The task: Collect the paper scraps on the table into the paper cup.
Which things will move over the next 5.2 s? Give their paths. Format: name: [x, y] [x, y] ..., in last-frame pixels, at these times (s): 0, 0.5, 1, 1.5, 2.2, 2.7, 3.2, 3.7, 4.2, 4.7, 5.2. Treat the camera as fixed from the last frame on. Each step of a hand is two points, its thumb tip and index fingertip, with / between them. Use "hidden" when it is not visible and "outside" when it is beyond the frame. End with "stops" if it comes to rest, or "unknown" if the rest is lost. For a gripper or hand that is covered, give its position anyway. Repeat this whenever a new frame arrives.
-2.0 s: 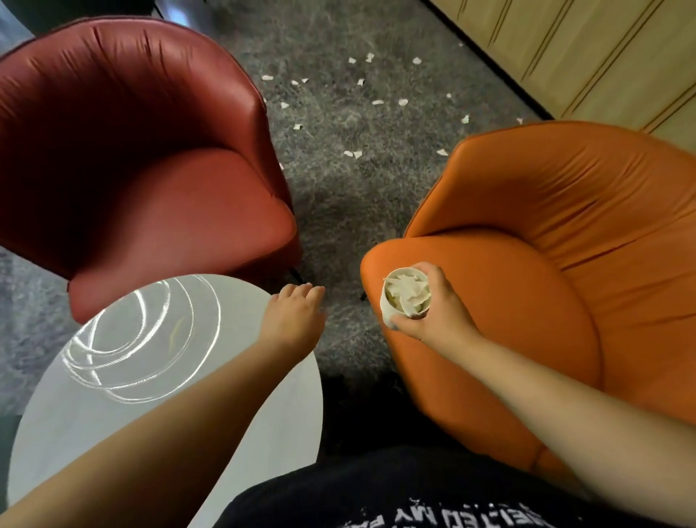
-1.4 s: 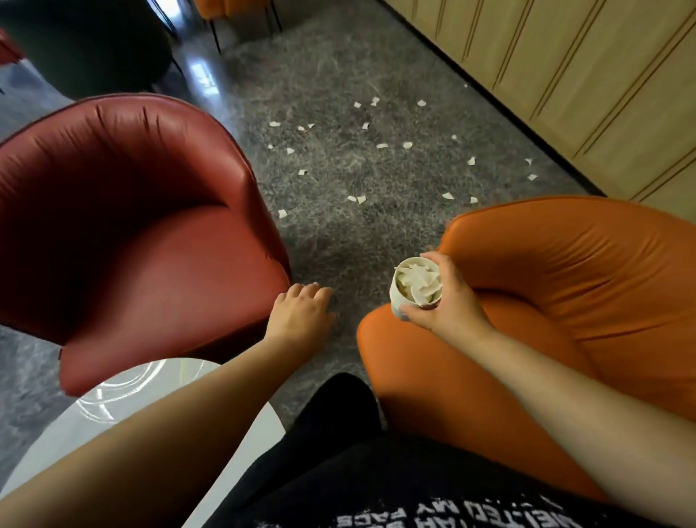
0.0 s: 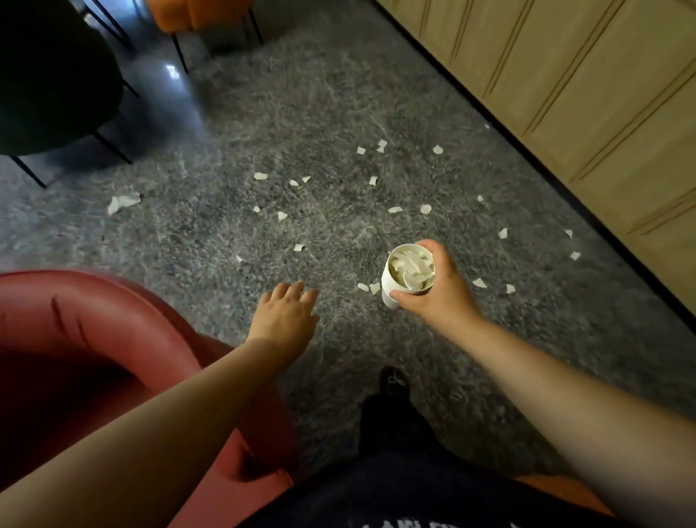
stacked paper cups full of scraps: [408, 272] [375, 141] [283, 50] outside outside outside outside outside outside outside outside
left hand: [318, 313]/[314, 284] [301, 204]/[292, 186] [233, 119]/[227, 110] [192, 42]/[184, 40] outside outside outside outside outside outside outside
right hand: [390, 295]/[412, 248] [364, 164]/[374, 121] [275, 68]/[283, 33] [217, 7]/outside outside outside outside outside outside outside outside

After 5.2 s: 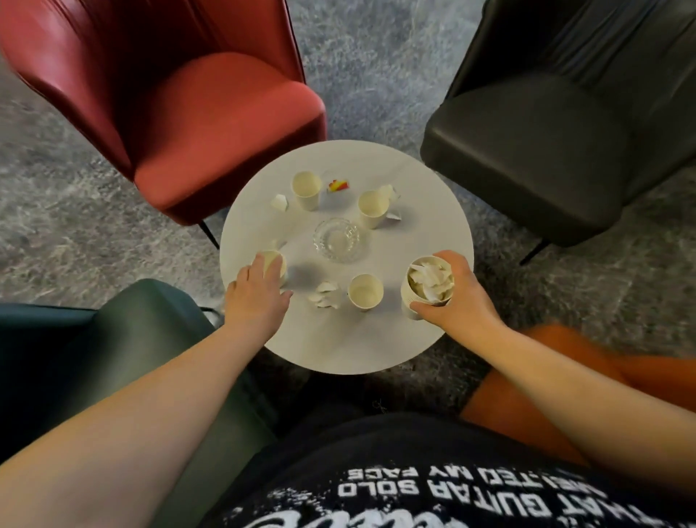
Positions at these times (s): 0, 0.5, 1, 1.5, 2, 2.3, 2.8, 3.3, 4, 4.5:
stacked paper cups full of scraps: [427, 284] [419, 255] [414, 247] [418, 256] [425, 258] [431, 258] [445, 267] [446, 278] [426, 292] [415, 299]
white paper cup: [273, 266] [283, 271] [291, 180] [309, 187] [335, 173] [370, 186] [377, 212] [370, 279] [378, 263] [378, 263]
white paper cup: [307, 189] [307, 189] [307, 189] [326, 185] [348, 180] hidden hidden hidden hidden hidden
left hand: [289, 289]/[277, 257] [278, 285]/[285, 252] [300, 196]/[283, 158] [313, 200]/[307, 167] [341, 188]/[333, 150] [375, 201]/[373, 163] [381, 228]/[384, 192] [367, 298]/[378, 258] [327, 294]/[327, 275] [335, 299]/[338, 286]
right hand: [408, 302]/[429, 258] [397, 271]/[421, 234] [392, 260]/[421, 228] [396, 265]/[428, 241] [403, 266]/[436, 243] [409, 267]/[444, 243] [422, 276]/[457, 251] [424, 286]/[455, 262] [407, 304]/[434, 274] [397, 311]/[421, 280]

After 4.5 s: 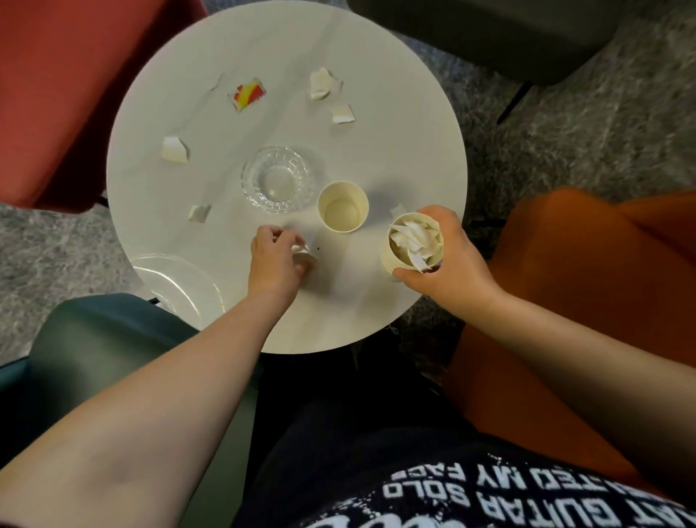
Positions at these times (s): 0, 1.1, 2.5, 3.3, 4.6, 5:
stacked paper cups full of scraps: [413, 244] [409, 256] [388, 238] [471, 247] [440, 207] [408, 182]
white paper cup: [343, 207] [343, 207] [343, 207] [343, 207] [342, 190] [339, 140]
bunch of white paper scraps: [302, 254] [347, 205] [347, 205] [347, 205] [342, 191] [339, 144]
small white paper scrap: [199, 212] [199, 212] [337, 197] hidden hidden hidden
left hand: [305, 263]/[303, 246] [332, 194]/[325, 177] [337, 206]/[336, 201] [400, 208]/[415, 185] [321, 194]/[324, 173] [315, 125]/[320, 119]
right hand: [394, 269]/[414, 215] [387, 280]/[411, 226] [363, 260]/[395, 209] [445, 270]/[474, 216] [421, 230]/[437, 180] [385, 205]/[414, 156]

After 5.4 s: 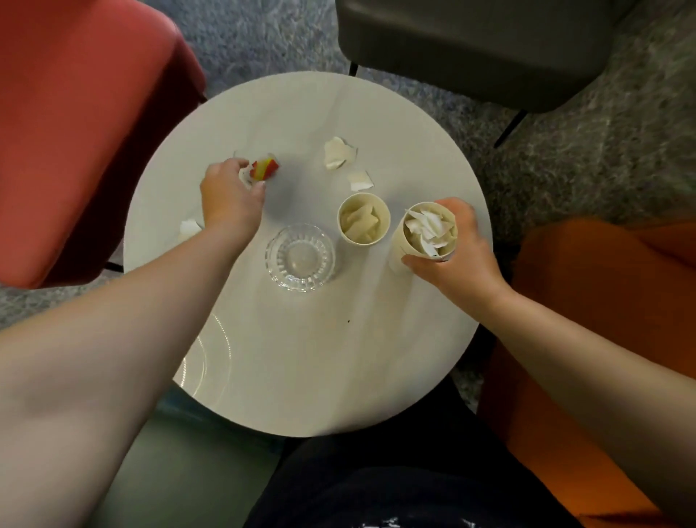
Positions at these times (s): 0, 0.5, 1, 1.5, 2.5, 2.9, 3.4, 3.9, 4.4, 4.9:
stacked paper cups full of scraps: [426, 233] [425, 210] [433, 201] [435, 200] [438, 196] [438, 197] [437, 198] [435, 198] [433, 197] [438, 193]
red and yellow wrapper: [264, 168] [289, 185] [316, 176] [369, 218] stops
thin clear wrapper strip: [231, 161] [231, 161] [231, 161] [231, 161] [277, 193] [293, 204] [310, 207] [330, 210] [352, 213] hidden
left hand: [259, 178]/[244, 160] [281, 179]/[278, 174] [307, 181]/[297, 167] [253, 193]/[258, 183] [283, 195]/[279, 188] [285, 197]/[286, 191] [295, 195]/[294, 201] [281, 195]/[284, 194] [350, 203]/[353, 195] [355, 170]/[349, 161]
right hand: [404, 257]/[435, 205] [404, 235]/[429, 182] [412, 228]/[436, 170] [417, 226]/[436, 170] [420, 225]/[439, 164] [418, 226]/[439, 164] [418, 226]/[437, 168] [416, 227]/[436, 167] [413, 225]/[435, 166] [416, 223]/[440, 164]

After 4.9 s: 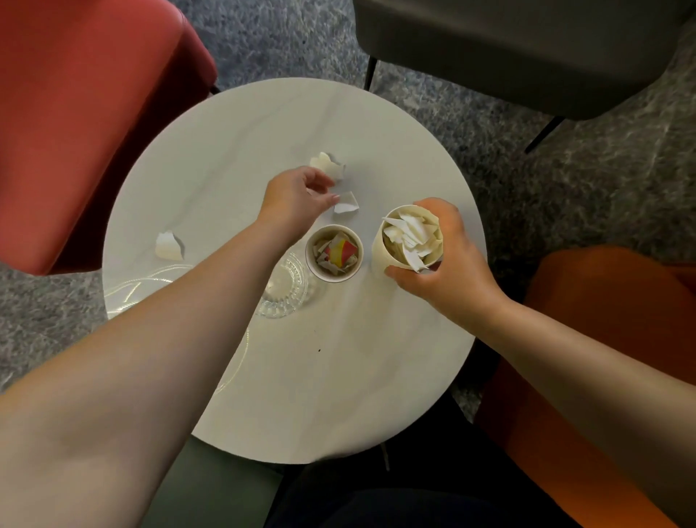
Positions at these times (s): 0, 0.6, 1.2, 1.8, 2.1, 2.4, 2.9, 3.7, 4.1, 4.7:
stacked paper cups full of scraps: [409, 240] [406, 230] [402, 225] [391, 231] [382, 233] [381, 237] [378, 238] [411, 245] [421, 254] [508, 200]
white paper cup: [334, 253] [334, 253] [334, 253] [334, 253] [334, 253] [334, 253] [334, 253] [331, 253] [307, 275] [310, 250]
square white paper scrap: [346, 202] [333, 172] [315, 168] hidden hidden hidden hidden hidden hidden hidden
crumpled white paper scrap: [327, 167] [327, 166] [313, 167] [329, 255] [329, 255] [329, 255] [329, 255] hidden hidden hidden
curled white paper scrap: [169, 246] [169, 246] [169, 246] [169, 246] [169, 246] [176, 247] [262, 227] [328, 254] [305, 282] [312, 260]
left hand: [336, 194]/[331, 184] [334, 165]/[321, 167] [318, 175]/[312, 165] [299, 230]/[294, 213] [188, 244]/[158, 221] [182, 257]/[165, 238] [261, 234]/[247, 212] [348, 285]/[322, 219] [333, 310]/[289, 239] [352, 288]/[287, 204]
right hand: [385, 269]/[412, 209] [382, 259]/[405, 197] [379, 256]/[402, 193] [369, 260]/[392, 199] [361, 261]/[386, 198] [360, 264]/[386, 201] [356, 265]/[383, 202] [387, 274]/[415, 209] [397, 290]/[423, 216] [475, 248]/[508, 150]

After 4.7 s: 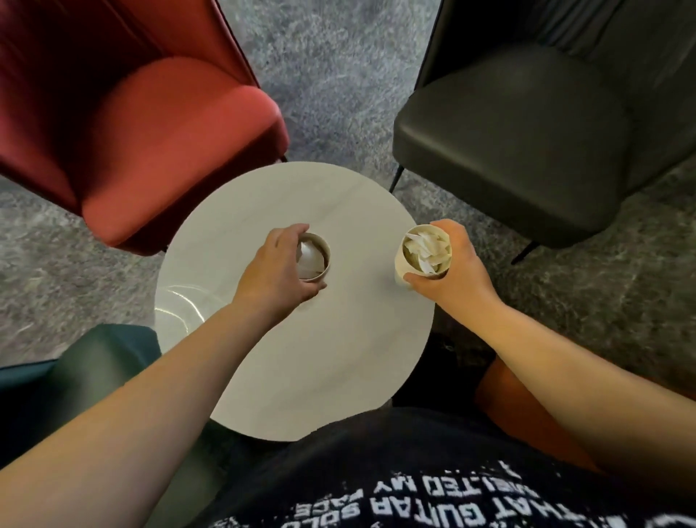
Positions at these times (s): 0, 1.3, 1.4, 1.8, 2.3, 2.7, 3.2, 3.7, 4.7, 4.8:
stacked paper cups full of scraps: [424, 254] [468, 8] outside outside outside outside outside outside outside outside
white paper cup: [310, 258] [383, 80] [390, 57] outside outside outside outside outside outside outside
curled white paper scrap: [309, 259] [391, 61] [398, 35] outside outside outside outside outside outside outside
left hand: [327, 283]/[304, 225] [416, 76]/[375, 44] [422, 49]/[381, 19] outside outside outside outside outside outside outside
right hand: [403, 277]/[428, 227] [458, 38]/outside [463, 9]/outside outside outside outside outside outside outside outside

